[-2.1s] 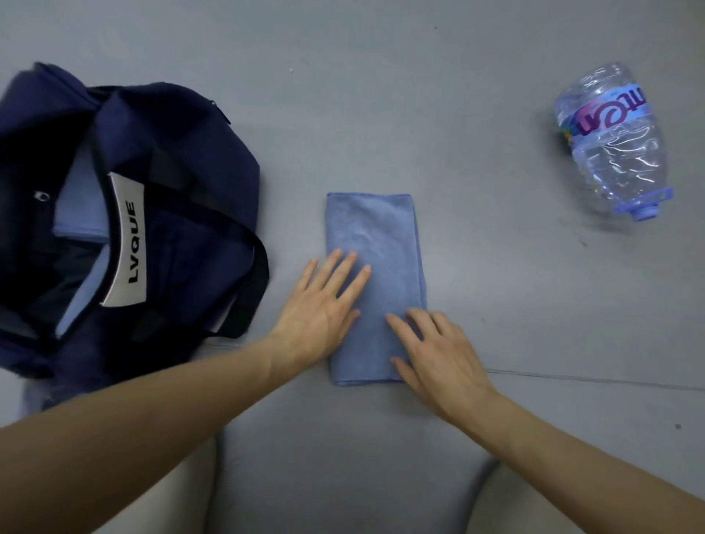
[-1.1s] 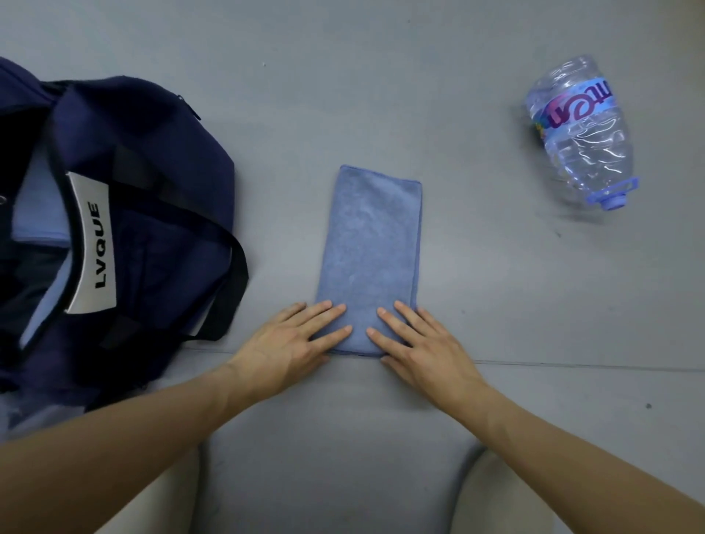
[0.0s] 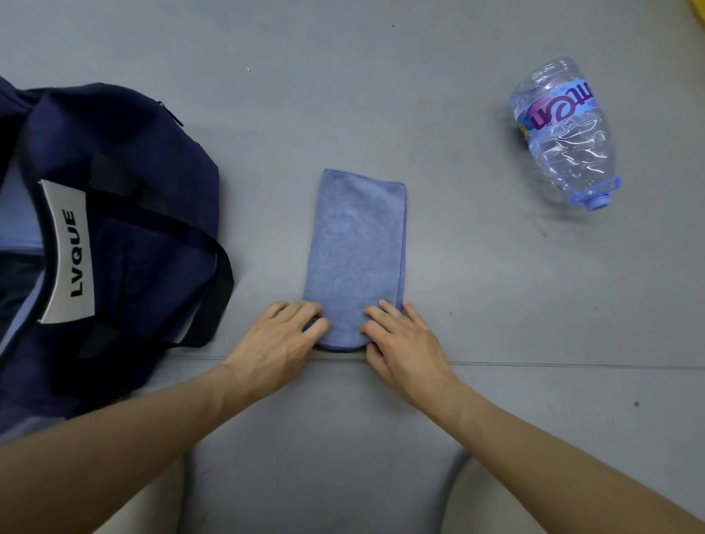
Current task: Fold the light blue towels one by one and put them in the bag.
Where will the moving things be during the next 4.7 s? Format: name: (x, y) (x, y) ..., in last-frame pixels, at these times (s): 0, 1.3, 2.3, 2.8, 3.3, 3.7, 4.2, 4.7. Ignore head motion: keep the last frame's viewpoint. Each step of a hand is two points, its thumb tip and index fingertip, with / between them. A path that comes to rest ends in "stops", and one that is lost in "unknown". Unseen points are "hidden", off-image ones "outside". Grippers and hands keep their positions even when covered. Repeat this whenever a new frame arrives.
light blue towel: (356, 261) (338, 269) (340, 282) (340, 290) (338, 286) (333, 299) (327, 307) (296, 268)
left hand: (301, 341)/(314, 330) (311, 306)/(307, 299) (305, 299)/(315, 282) (303, 309)/(312, 290) (305, 312)/(312, 287) (306, 286)/(301, 283) (301, 269)/(282, 282) (316, 261)/(314, 207)
right hand: (373, 342)/(368, 335) (368, 348)/(356, 301) (371, 313)/(375, 299) (367, 355)/(357, 300) (366, 313)/(363, 291) (360, 311)/(360, 281) (349, 308)/(371, 307) (310, 290)/(323, 219)

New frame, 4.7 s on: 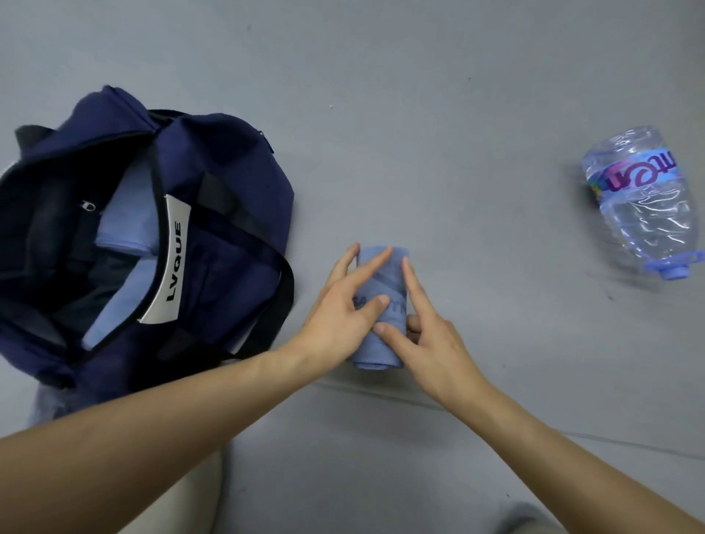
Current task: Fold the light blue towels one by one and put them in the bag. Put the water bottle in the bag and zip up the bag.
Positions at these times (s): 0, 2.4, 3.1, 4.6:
light blue towel: (381, 307) (199, 239) (124, 250) hidden
clear plastic water bottle with blue cap: (642, 201) hidden hidden (686, 192)
navy duffel bag: (141, 244) (140, 255) (168, 252) (372, 229)
left hand: (385, 297)/(393, 246) (229, 286)/(237, 258) (16, 212)/(44, 177) outside
right hand: (377, 325)/(403, 260) (79, 301)/(124, 198) (103, 280)/(147, 181) (647, 250)/outside

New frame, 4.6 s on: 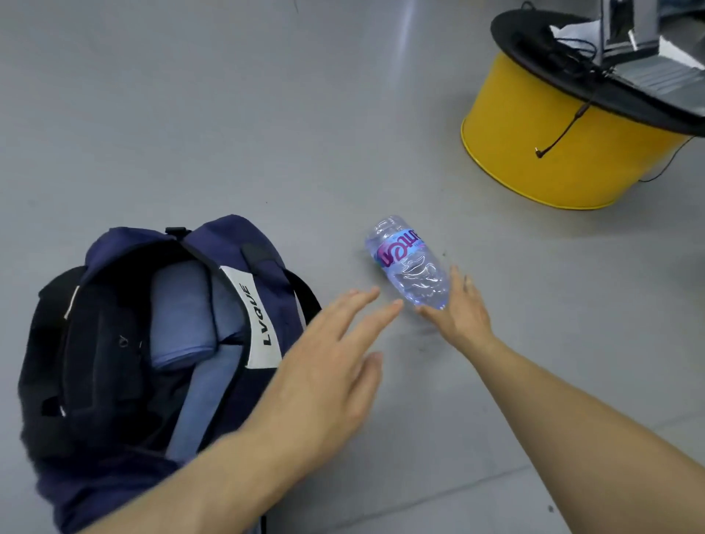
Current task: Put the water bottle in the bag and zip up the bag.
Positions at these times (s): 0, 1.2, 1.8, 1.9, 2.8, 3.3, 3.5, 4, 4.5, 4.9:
clear plastic water bottle with blue cap: (410, 264) (433, 349) hidden hidden hidden hidden hidden outside outside outside
navy duffel bag: (165, 369) (165, 369) (165, 369) (165, 369) (165, 369) (165, 369) (165, 369) (165, 369) (186, 362) (169, 349)
left hand: (375, 354)/(396, 302) (253, 435)/(287, 348) unknown
right hand: (416, 308)/(455, 264) (481, 353)/(486, 358) unknown

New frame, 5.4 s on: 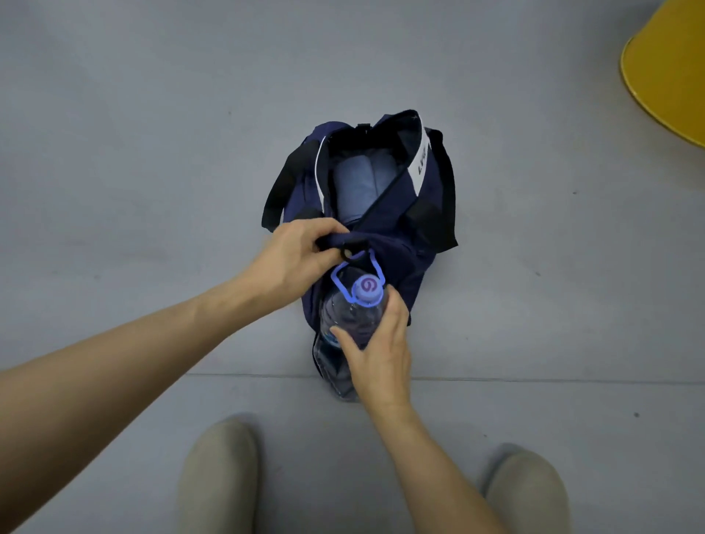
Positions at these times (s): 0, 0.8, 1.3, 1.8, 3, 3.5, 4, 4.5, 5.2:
clear plastic water bottle with blue cap: (352, 312) (336, 298) (339, 311) (340, 290) (356, 273) (357, 277) (337, 268) (338, 262) (334, 270)
navy duffel bag: (361, 215) (360, 212) (357, 216) (367, 198) (360, 185) (367, 184) (354, 189) (351, 179) (352, 181)
left hand: (345, 251)/(352, 244) (331, 231)/(353, 214) (328, 218)/(339, 195) (341, 227)/(346, 213) (355, 241)/(364, 221) (371, 238)/(384, 218) (331, 244)/(337, 217) (333, 235)/(336, 215) (304, 234)/(331, 215)
right hand: (333, 327)/(390, 287) (322, 306)/(343, 258) (330, 331)/(345, 295) (333, 276)/(357, 259) (340, 278)/(376, 249) (341, 299)/(379, 278) (315, 282)/(344, 283) (325, 252)/(340, 266) (360, 243)/(337, 204)

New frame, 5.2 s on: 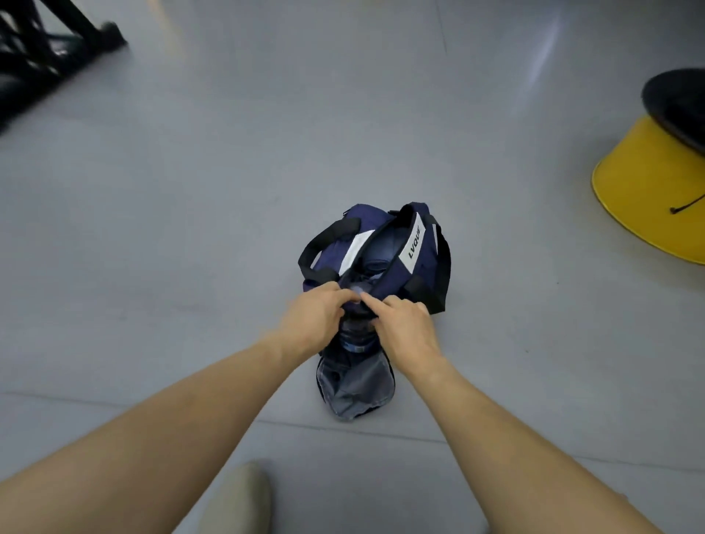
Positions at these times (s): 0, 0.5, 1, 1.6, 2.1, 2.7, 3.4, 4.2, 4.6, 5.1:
navy duffel bag: (374, 270) (379, 347) (392, 506) (389, 465) (384, 428) (382, 430) (381, 422) (382, 422) (385, 433) (385, 446)
left hand: (338, 305)/(358, 293) (346, 418)/(361, 363) outside/(379, 492) (375, 343)/(382, 298) (399, 337)/(407, 314) (389, 319)/(391, 318) (371, 312)/(384, 311) (374, 304)/(387, 303) (371, 306)/(386, 300) (356, 376)/(378, 347)
right hand: (378, 314)/(363, 284) (405, 408)/(398, 357) outside/(435, 493) (427, 338)/(419, 309) (419, 336)/(404, 324) (416, 330)/(403, 320) (400, 318)/(400, 318) (395, 326)/(388, 319) (399, 354)/(393, 358) (414, 368)/(395, 363)

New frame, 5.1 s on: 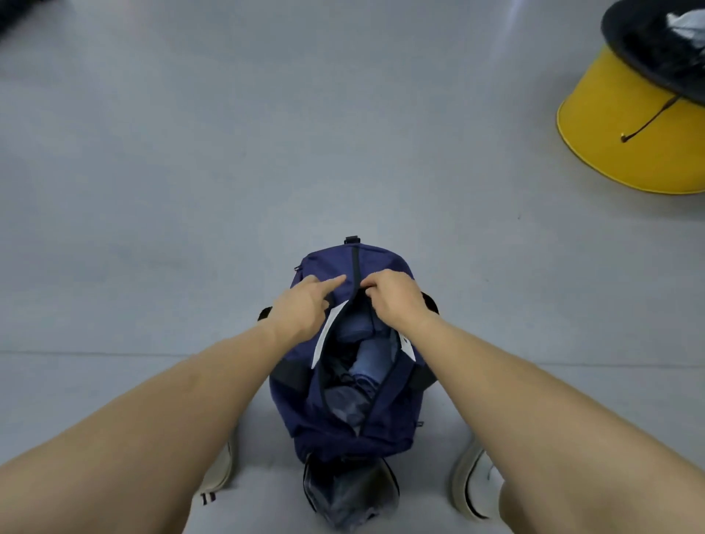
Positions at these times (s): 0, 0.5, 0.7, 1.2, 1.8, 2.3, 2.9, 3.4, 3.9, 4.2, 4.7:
navy duffel bag: (348, 352) (349, 355) (351, 354) (356, 351) (355, 355) (353, 367) (357, 376) (353, 355) (356, 360) (357, 363) (362, 355)
left hand: (322, 300)/(341, 275) (339, 292)/(369, 286) (340, 282)/(358, 284) (346, 276)/(356, 267) (360, 336)/(343, 350) (350, 359)/(347, 345) (315, 492)/(305, 433) outside/(337, 480) outside/(375, 517) outside/(372, 518) (358, 505)/(363, 459)
right hand: (374, 289)/(357, 288) (371, 293)/(362, 290) (372, 296)/(363, 297) (376, 327)/(362, 329) (377, 354)/(366, 351) (373, 416)/(362, 410) (391, 474)/(377, 450) (385, 510)/(384, 480) (378, 488)/(387, 457) (388, 488)/(397, 465) (389, 473)/(395, 454)

